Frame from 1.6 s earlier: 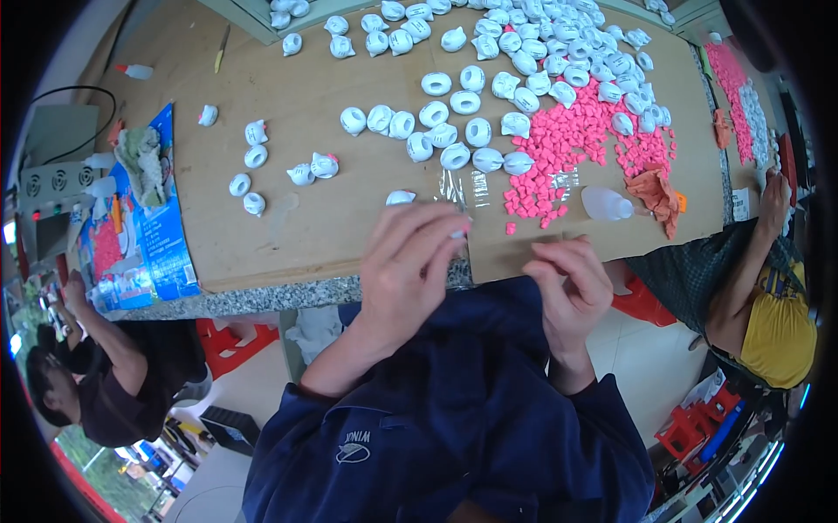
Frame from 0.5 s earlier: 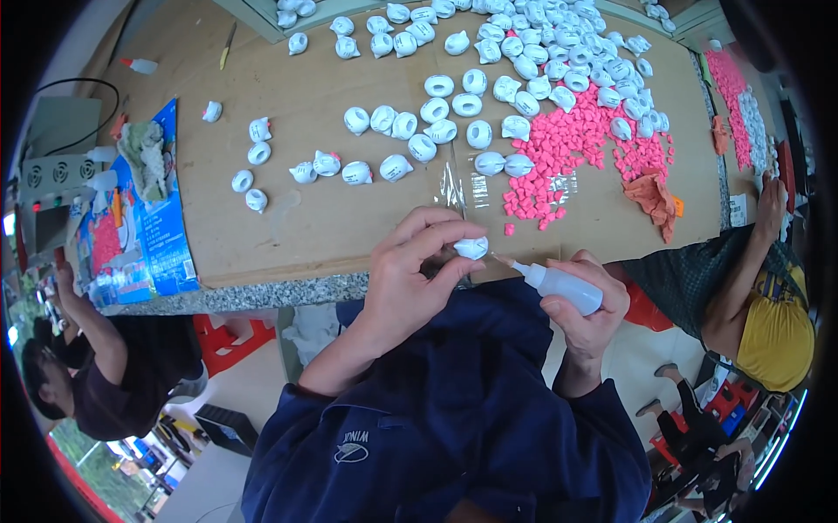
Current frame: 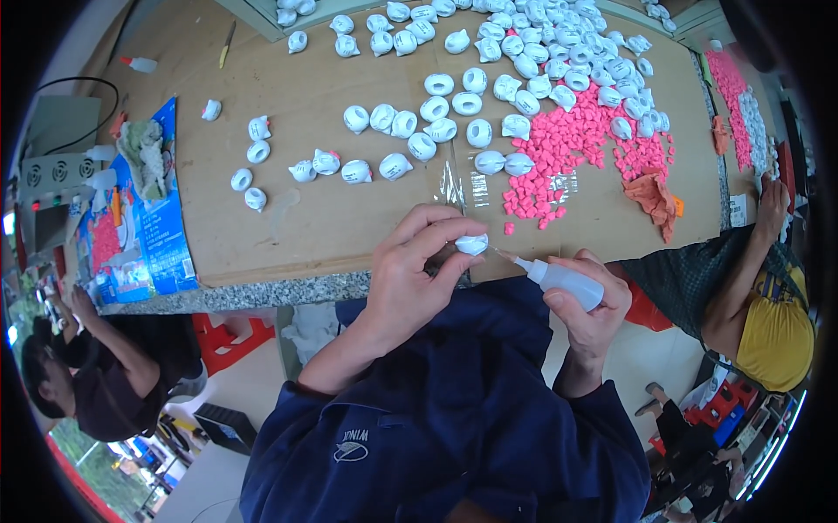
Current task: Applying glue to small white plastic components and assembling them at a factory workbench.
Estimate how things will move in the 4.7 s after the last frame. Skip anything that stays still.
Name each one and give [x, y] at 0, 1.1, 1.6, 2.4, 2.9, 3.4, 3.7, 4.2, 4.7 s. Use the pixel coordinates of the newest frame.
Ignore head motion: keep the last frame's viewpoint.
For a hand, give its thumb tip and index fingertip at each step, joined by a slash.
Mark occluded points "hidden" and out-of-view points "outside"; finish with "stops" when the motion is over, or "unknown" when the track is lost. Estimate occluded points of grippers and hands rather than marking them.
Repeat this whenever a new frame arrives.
translucent glue bottle: [567, 284] [598, 199] [598, 199] [598, 199] [598, 199] [598, 199] [596, 200] [575, 286] [569, 290]
white plastic shell: [471, 242] [463, 246] [468, 251] [488, 273] [483, 276] [414, 198] [406, 204] [393, 213] [393, 213]
white plastic shell: [422, 145] [422, 145] [422, 145] [422, 145] [422, 145] [422, 145] [426, 150] [464, 233] [472, 240]
small pink plastic piece: [508, 228] [508, 228] [507, 247] [498, 268] [492, 281] [414, 186] hidden hidden hidden
left hand: [470, 254]/[477, 227] [461, 270]/[462, 227] [462, 268]/[466, 229] [480, 283]/[494, 250] [475, 285]/[492, 253] [419, 212]/[411, 181] [432, 170]/[423, 135] [449, 244]/[459, 209] [461, 252]/[466, 218]
right hand: [541, 295]/[556, 258] [588, 246]/[612, 235] [511, 253]/[517, 237] [500, 286]/[511, 261] [494, 284]/[502, 267] [582, 242]/[610, 232] [577, 211]/[604, 192] [556, 305]/[572, 248] [539, 303]/[556, 259]

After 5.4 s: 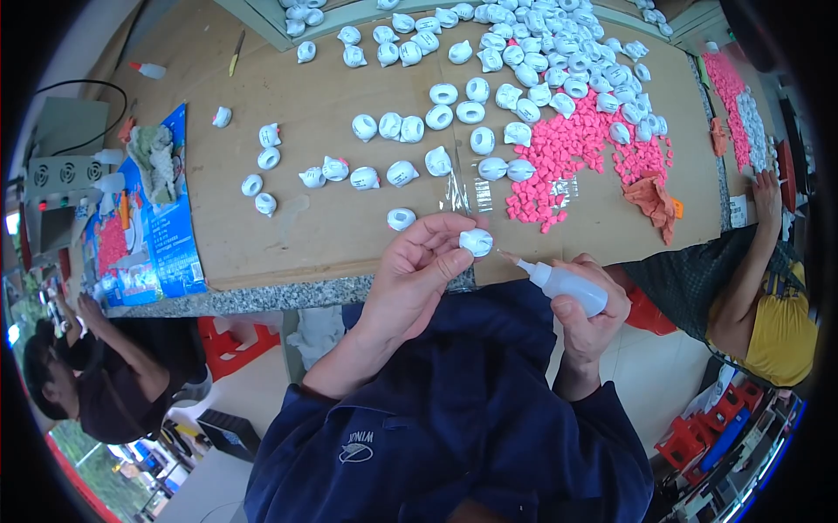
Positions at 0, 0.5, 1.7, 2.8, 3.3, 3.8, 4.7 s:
translucent glue bottle: [571, 288] [581, 284] [606, 202] [606, 202] [606, 202] [606, 202] [580, 270]
white plastic shell: [475, 242] [474, 240] [486, 260] [505, 276] [490, 274] [378, 161] [303, 142]
white plastic shell: [439, 161] [439, 161] [439, 161] [439, 161] [439, 161] [439, 161] [456, 220]
white plastic shell: [312, 177] [312, 177] [312, 177] [312, 177] [312, 177] [308, 181] [259, 157]
white shell with pink tip: [335, 169] [335, 169] [335, 169] [335, 169] [335, 169] [316, 157] [276, 149]
left hand: [464, 254]/[469, 222] [464, 254]/[469, 222] [476, 279]/[477, 248] [494, 291]/[497, 276] [486, 283]/[495, 269] [398, 198]/[392, 179] [461, 238]/[463, 200]
right hand: [545, 302]/[559, 262] [558, 297]/[571, 259] [540, 237]/[547, 222] [512, 286]/[520, 269] [506, 278]/[514, 262] [630, 249]/[637, 241] [563, 283]/[586, 236]

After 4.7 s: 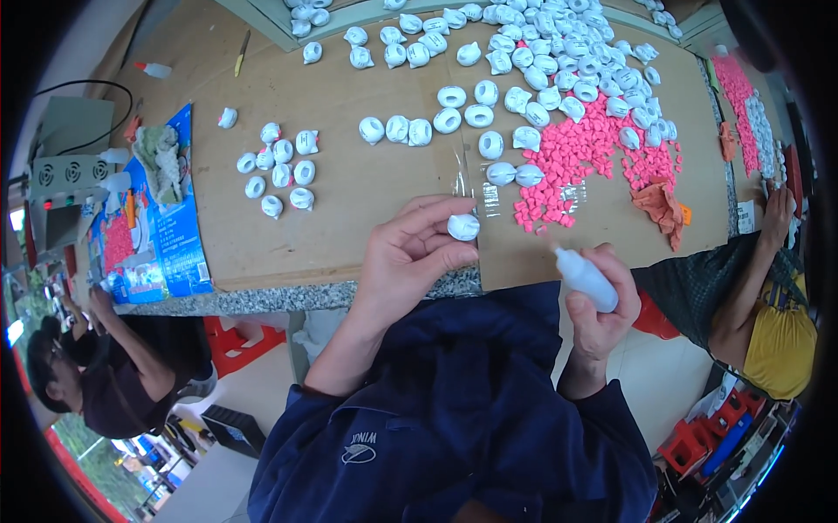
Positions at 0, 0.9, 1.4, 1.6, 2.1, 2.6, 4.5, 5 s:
translucent glue bottle: [587, 278] [565, 281] [581, 274] [625, 239] [611, 199] [611, 199] [611, 199] [616, 209]
white plastic shell: [462, 226] [466, 233] [467, 235] [470, 243] [489, 257] [493, 256] [459, 216] hidden
small pink plastic piece: hidden [540, 230] [540, 230] [540, 230] [540, 230] [514, 248] [470, 214] hidden
left hand: [468, 243]/[470, 204] [464, 245]/[471, 211] [464, 248]/[470, 214] [466, 259]/[472, 223] [482, 272]/[488, 237] [490, 277]/[488, 241] [464, 241]/[467, 219] [491, 200]/[496, 170]
right hand: [569, 291]/[593, 243] [542, 291]/[554, 255] [556, 291]/[568, 249] [604, 242]/[628, 216] [571, 244]/[580, 237] [530, 262]/[530, 249] [534, 262]/[543, 257] [599, 220]/[628, 201]

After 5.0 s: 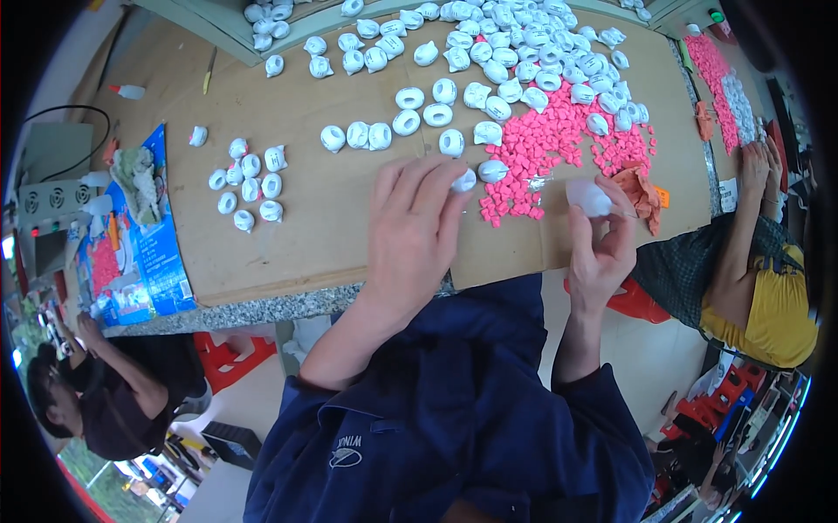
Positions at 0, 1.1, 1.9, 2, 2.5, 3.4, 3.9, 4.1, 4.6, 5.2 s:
translucent glue bottle: [588, 197] [548, 277] [585, 199] stops
white plastic shell: hidden [401, 177] [401, 177] [401, 177] [401, 177] [401, 177] [401, 177] [401, 177] [396, 174] [338, 168]
white plastic shell: [462, 179] [445, 239] [451, 250] [453, 253] [454, 253] [463, 259] [467, 263] [464, 261] [415, 190] [353, 181]
white plastic shell: [333, 137] [333, 137] [333, 137] [333, 137] [333, 137] [333, 137] [333, 137] [333, 137] [333, 137] [382, 186]
small pink plastic piece: hidden [495, 221] [495, 221] [495, 221] [494, 219] [470, 264] [475, 263] [456, 243] [414, 199] [350, 180]
left hand: [458, 198]/[459, 167] [442, 253]/[448, 222] [448, 268]/[447, 235] [449, 270]/[448, 237] [449, 269]/[450, 235] [457, 270]/[467, 237] [466, 271]/[474, 241] [462, 270]/[470, 242] [426, 211]/[439, 193] [339, 171]/[347, 133]
right hand: [573, 209]/[601, 188] [525, 291]/[536, 252] [574, 214]/[600, 194] [594, 225]/[620, 213] [506, 225]/[510, 211] [484, 259]/[492, 251] [481, 262]/[487, 251] [479, 259]/[486, 250] [572, 252]/[572, 243] [584, 218]/[604, 193]

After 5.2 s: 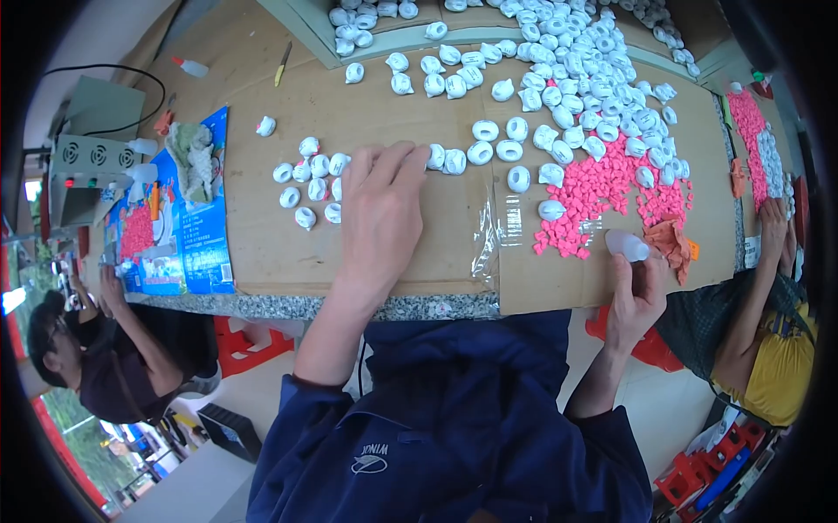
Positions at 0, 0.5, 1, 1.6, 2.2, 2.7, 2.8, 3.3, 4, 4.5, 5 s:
translucent glue bottle: [626, 245] [592, 312] [587, 311] [576, 308] [579, 307] [621, 293] [638, 279] [631, 252] stops
white plastic shell: [408, 182] [362, 170] stops
white plastic shell: [422, 198] [374, 184] stops
white plastic shell: [451, 207] [489, 258] [495, 268] [494, 265] [493, 262] [493, 262] [492, 265] [498, 271] [503, 276] [516, 294] [467, 227]
small pink plastic piece: [420, 196] [372, 175] stops
left hand: [407, 186]/[421, 151] [479, 271]/[472, 251] [488, 286]/[492, 260] [492, 284]/[486, 249] [488, 280]/[482, 245] [491, 281]/[486, 243] [491, 283]/[489, 245] [490, 286]/[494, 252] [494, 290]/[503, 260] [509, 302]/[520, 281] [473, 247]/[479, 225]
right hand: [620, 261]/[641, 240] [568, 327]/[588, 278] [559, 327]/[576, 283] [552, 319]/[565, 282] [556, 319]/[566, 283] [599, 307]/[608, 271] [615, 283]/[638, 254] [628, 273]/[657, 273] [528, 293]/[538, 274] [529, 294]/[535, 285] [549, 289]/[560, 275]

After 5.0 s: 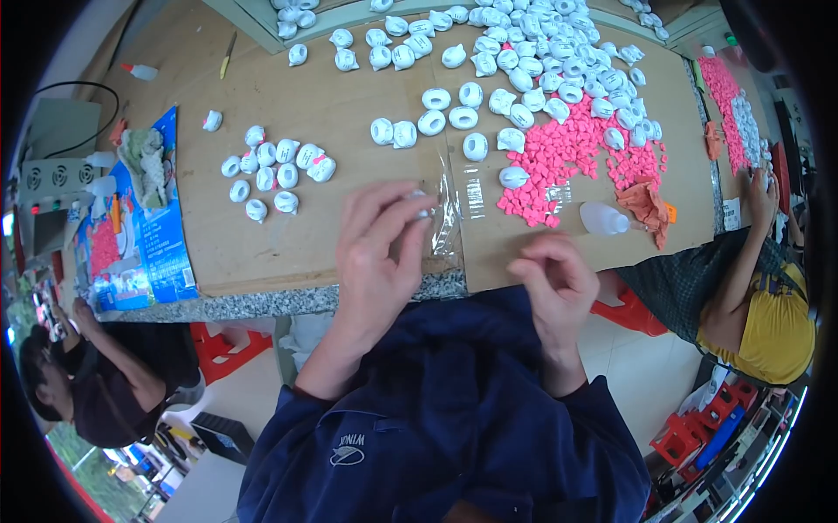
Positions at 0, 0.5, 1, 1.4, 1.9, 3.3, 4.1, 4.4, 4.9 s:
translucent glue bottle: [604, 218] [611, 227] [559, 272] [553, 270] [555, 271] [606, 221] stops
white plastic shell: [420, 205] [365, 152] stops
white plastic shell: [475, 146] [472, 158] [450, 228] [454, 229] [451, 226] [478, 256] [488, 270] [488, 273] [405, 202]
small pink plastic piece: hidden hidden hidden hidden hidden [528, 221] [496, 263] [498, 266] [410, 193]
left hand: [429, 226]/[433, 202] [471, 173]/[473, 142] [443, 237]/[451, 203] [445, 235]/[455, 208] [443, 234]/[453, 205] [467, 265]/[476, 236] [478, 280]/[490, 253] [480, 276]/[493, 259] [401, 200]/[396, 175]
right hand: [517, 264]/[527, 248] [593, 232]/[627, 211] [540, 288]/[551, 238] [535, 282]/[539, 240] [532, 280]/[539, 245] [537, 230]/[545, 224] [503, 274]/[507, 259] [498, 271]/[505, 261] [582, 265]/[589, 253]

